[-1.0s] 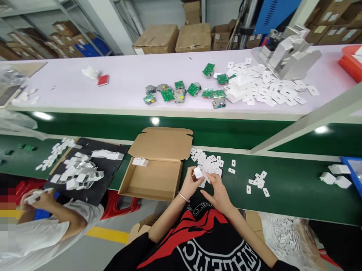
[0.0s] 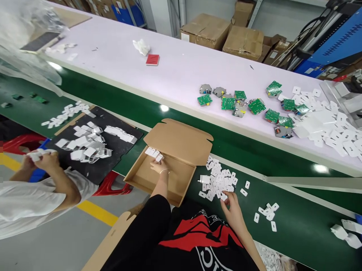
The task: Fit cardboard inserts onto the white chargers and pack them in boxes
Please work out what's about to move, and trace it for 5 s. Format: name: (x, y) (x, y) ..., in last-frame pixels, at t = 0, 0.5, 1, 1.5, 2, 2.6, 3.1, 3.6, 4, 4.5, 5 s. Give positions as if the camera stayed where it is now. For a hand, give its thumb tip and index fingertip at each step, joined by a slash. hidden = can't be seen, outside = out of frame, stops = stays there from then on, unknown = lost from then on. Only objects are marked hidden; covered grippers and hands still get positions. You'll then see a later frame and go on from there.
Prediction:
white slotted insert: (244, 192) (244, 192) (243, 194) (242, 199) stops
left hand: (163, 156)/(159, 155) (167, 158)/(163, 158) (208, 191)/(213, 181) (203, 184)/(204, 178) (200, 184)/(203, 174) (201, 180)/(201, 172) (197, 180)/(201, 173) (201, 182)/(203, 174) (202, 180)/(199, 174) (203, 175)/(198, 168) (199, 175)/(197, 169)
right hand: (223, 199)/(222, 193) (230, 204)/(230, 200) (241, 198)/(243, 194) (240, 199)/(241, 198) stops

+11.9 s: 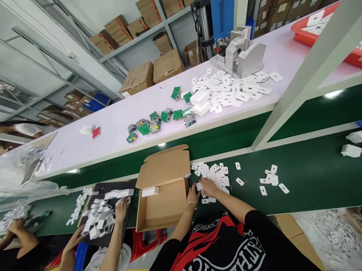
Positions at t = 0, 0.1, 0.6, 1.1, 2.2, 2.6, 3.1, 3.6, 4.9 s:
left hand: (156, 190)/(153, 187) (169, 189)/(165, 185) (181, 186)/(177, 180) (191, 173)/(186, 164) (183, 170)/(180, 165) (181, 170)/(179, 164) (181, 170)/(180, 165) (189, 171)/(184, 163) unknown
right hand: (202, 190)/(199, 183) (199, 190)/(197, 184) (203, 186)/(198, 180) (202, 178)/(197, 169) (190, 167)/(190, 163) (193, 183)/(193, 178) (185, 168)/(184, 163) (191, 169)/(186, 163) (258, 187)/(260, 179)

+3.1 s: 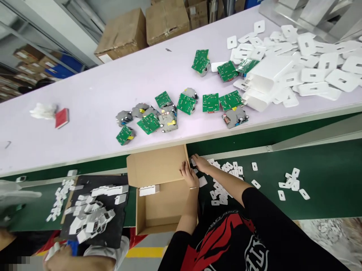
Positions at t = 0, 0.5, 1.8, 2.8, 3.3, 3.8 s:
left hand: (189, 168)/(186, 161) (198, 169)/(191, 160) unknown
right hand: (193, 165)/(191, 160) (199, 166)/(193, 159) (275, 191)/(277, 183) (278, 205)/(278, 197) (269, 201)/(267, 193) (235, 192)/(236, 184)

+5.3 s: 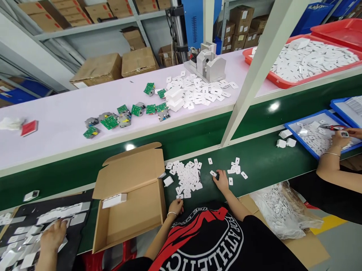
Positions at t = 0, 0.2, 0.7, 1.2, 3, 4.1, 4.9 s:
white charger: hidden hidden hidden hidden hidden (193, 160) (201, 183)
white slotted insert: (238, 160) (238, 160) (238, 160) (233, 161) (250, 173) (219, 154) hidden
bunch of white slotted inserts: (235, 169) (235, 169) (223, 169) (220, 172) stops
left hand: (82, 223)/(70, 228) (77, 221)/(73, 225) (83, 210)/(75, 226) (187, 201)/(186, 204) unknown
right hand: (216, 175)/(217, 172) (230, 170)/(235, 165) (222, 173)/(228, 168) (228, 165)/(231, 158) (250, 173)/(256, 173) (221, 156)/(220, 154) (201, 187)/(202, 176)

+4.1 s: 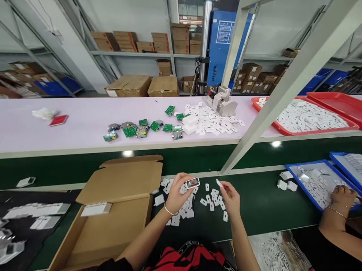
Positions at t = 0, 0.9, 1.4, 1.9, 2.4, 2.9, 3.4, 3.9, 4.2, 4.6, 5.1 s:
white charger: (192, 183) (196, 211) (194, 215) (192, 214) (194, 220) (193, 220) (193, 219) (196, 224) (198, 228) (196, 225) (195, 226)
left hand: (192, 184)/(194, 178) (194, 210)/(199, 206) (194, 214)/(195, 210) (193, 211)/(192, 206) (197, 218)/(197, 214) (192, 216)/(194, 213) (191, 215)/(196, 212) (194, 227)/(201, 218) (192, 226)/(204, 219) (190, 224)/(200, 217) (193, 232)/(200, 220)
right hand: (220, 185)/(219, 182) (195, 216)/(199, 203) (197, 207)/(192, 219) (195, 208)/(193, 221) (197, 209)/(194, 218) (196, 212)/(194, 221) (193, 218)/(193, 218) (200, 230)/(197, 215) (201, 229)/(198, 216) (194, 230)/(196, 217) (197, 229)/(195, 219)

